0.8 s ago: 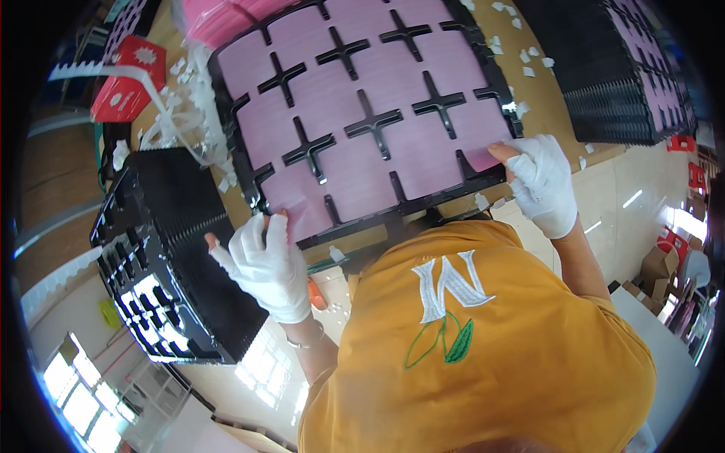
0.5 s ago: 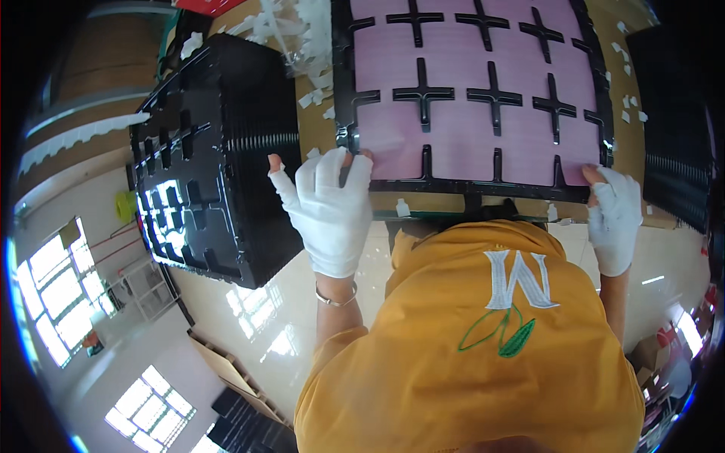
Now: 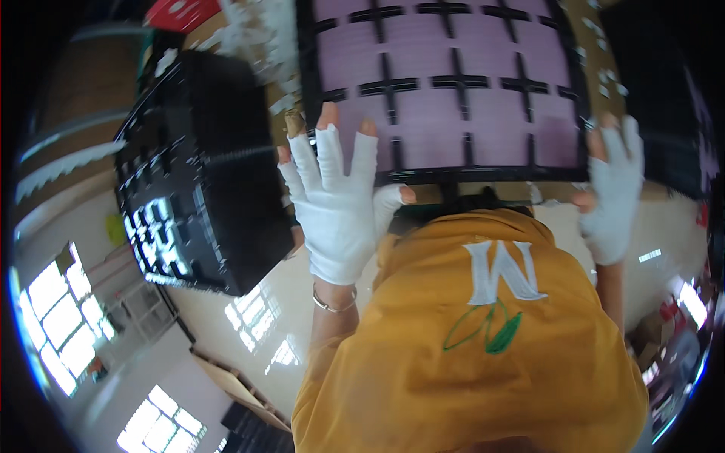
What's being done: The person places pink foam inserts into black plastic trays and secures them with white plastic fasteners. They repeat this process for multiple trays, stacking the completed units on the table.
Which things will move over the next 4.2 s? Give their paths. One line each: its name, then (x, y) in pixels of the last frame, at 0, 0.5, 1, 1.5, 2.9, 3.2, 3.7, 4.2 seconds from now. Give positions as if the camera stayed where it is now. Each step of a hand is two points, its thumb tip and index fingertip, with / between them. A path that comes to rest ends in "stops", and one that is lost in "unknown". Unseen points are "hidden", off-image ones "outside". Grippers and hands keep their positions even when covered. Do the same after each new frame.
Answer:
black tray with pink foam insert: (447, 79) (447, 79) (447, 79) (449, 63) hidden hidden hidden hidden
left hand: (405, 184)/(359, 134) (374, 169)/(334, 137) (360, 15)/outside (342, 13)/outside (665, 63)/(655, 57) (681, 91)/(665, 74) unknown
right hand: (570, 196)/(587, 130) (549, 176)/(578, 135) (515, 14)/outside (514, 2)/outside unknown

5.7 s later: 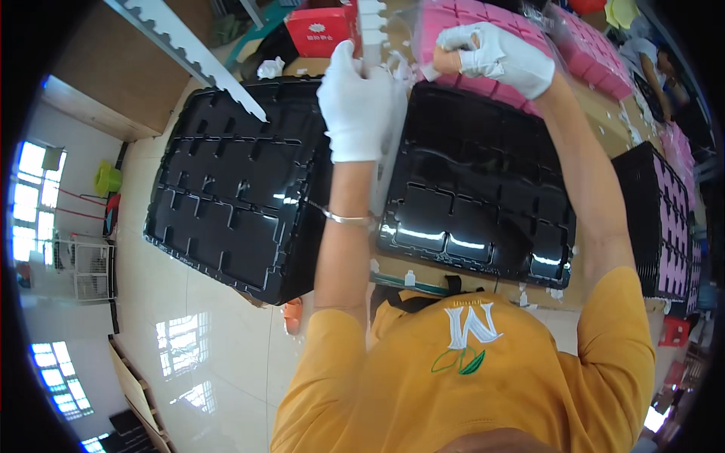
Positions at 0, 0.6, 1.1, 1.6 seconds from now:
white strip of adhesive tabs: (372, 34) (374, 33) (384, 18) hidden
small white fastener tab: (431, 71) (441, 113) stops
small white fastener tab: hidden hidden (387, 39) (432, 201)
left hand: (376, 68)/(360, 43) (384, 51)/(385, 45) (388, 62)/(394, 55) (366, 25)/(363, 22)
right hand: (437, 66)/(439, 72) (444, 116)/(446, 106) (387, 35)/(390, 40) (439, 199)/(449, 188)

